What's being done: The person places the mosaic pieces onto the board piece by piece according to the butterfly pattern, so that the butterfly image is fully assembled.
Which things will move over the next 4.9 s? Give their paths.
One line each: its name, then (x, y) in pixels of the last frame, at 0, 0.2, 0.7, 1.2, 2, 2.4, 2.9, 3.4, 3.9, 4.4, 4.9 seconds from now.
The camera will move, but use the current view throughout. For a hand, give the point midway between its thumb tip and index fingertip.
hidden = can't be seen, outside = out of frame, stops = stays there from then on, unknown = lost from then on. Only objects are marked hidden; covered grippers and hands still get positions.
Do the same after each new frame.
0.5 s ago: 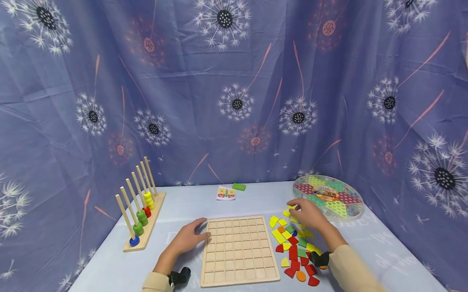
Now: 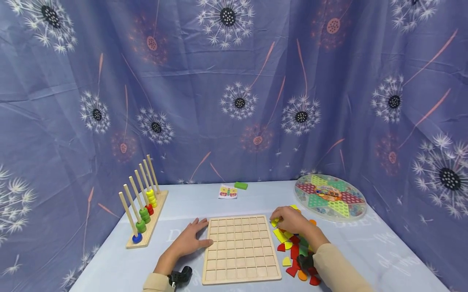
yellow mosaic piece: (275, 223) (275, 222) (272, 222) (265, 220) (228, 226) (217, 230) stops
right hand: (274, 226) (272, 228) (273, 226) (266, 222) (229, 228) (217, 232) (213, 235) (213, 235) (221, 227) (247, 221) (275, 216)

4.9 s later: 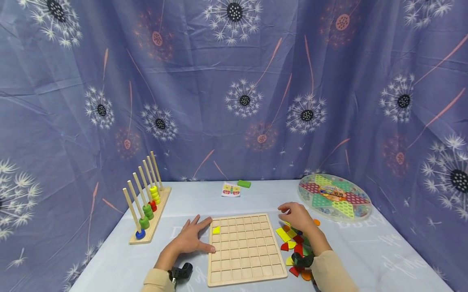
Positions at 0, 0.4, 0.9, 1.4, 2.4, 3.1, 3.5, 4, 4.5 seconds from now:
yellow square mosaic piece: (284, 218) (284, 218) (283, 217) (264, 213) (229, 225) stops
right hand: (279, 215) (284, 220) (284, 220) (263, 216) (228, 227) (232, 226) (256, 214) (278, 206) (296, 206)

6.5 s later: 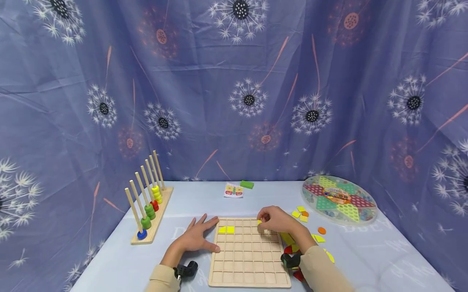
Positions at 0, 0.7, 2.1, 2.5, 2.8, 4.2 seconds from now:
yellow mosaic piece: (260, 222) (239, 228) stops
orange round mosaic piece: (305, 213) (305, 213) (305, 213) hidden hidden (272, 216)
right hand: (260, 226) (238, 231) (260, 220) (291, 214) (304, 211) (271, 217)

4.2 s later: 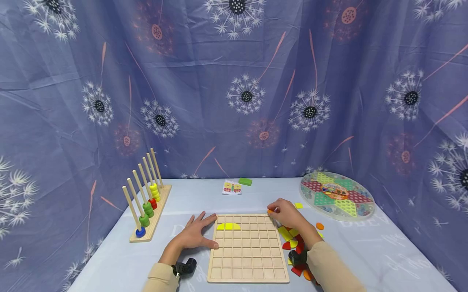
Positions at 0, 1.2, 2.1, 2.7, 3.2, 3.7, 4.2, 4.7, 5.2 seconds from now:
orange round mosaic piece: (271, 213) (245, 226) stops
right hand: (269, 213) (243, 230) (275, 212) (286, 226) (288, 241) (294, 243) (300, 245) (299, 242) (301, 245)

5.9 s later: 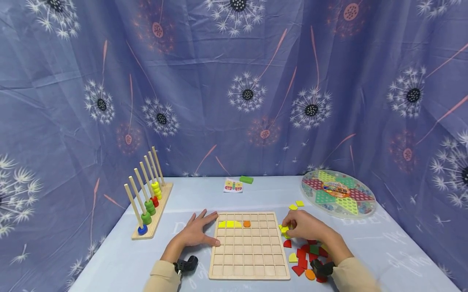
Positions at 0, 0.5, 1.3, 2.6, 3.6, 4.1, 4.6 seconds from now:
yellow mosaic piece: (284, 230) (265, 221) (255, 226) stops
yellow square mosaic piece: (293, 208) (293, 208) (293, 208) (292, 208) (264, 222) stops
right hand: (285, 233) (265, 224) (256, 228) (293, 211) (263, 226) (262, 227) (275, 217)

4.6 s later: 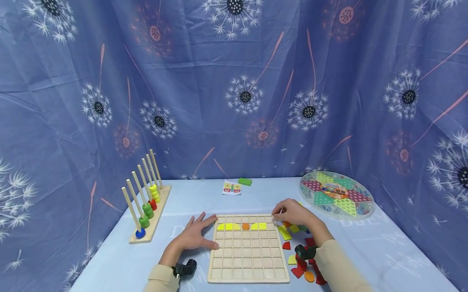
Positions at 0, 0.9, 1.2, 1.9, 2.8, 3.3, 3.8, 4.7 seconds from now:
yellow mosaic piece: (323, 235) (323, 235) (323, 235) (322, 233) (310, 226) (285, 223) (272, 224) (270, 226)
right hand: (274, 219) (301, 214) (309, 212) (320, 237) (308, 229) (284, 227) (270, 228) (276, 223)

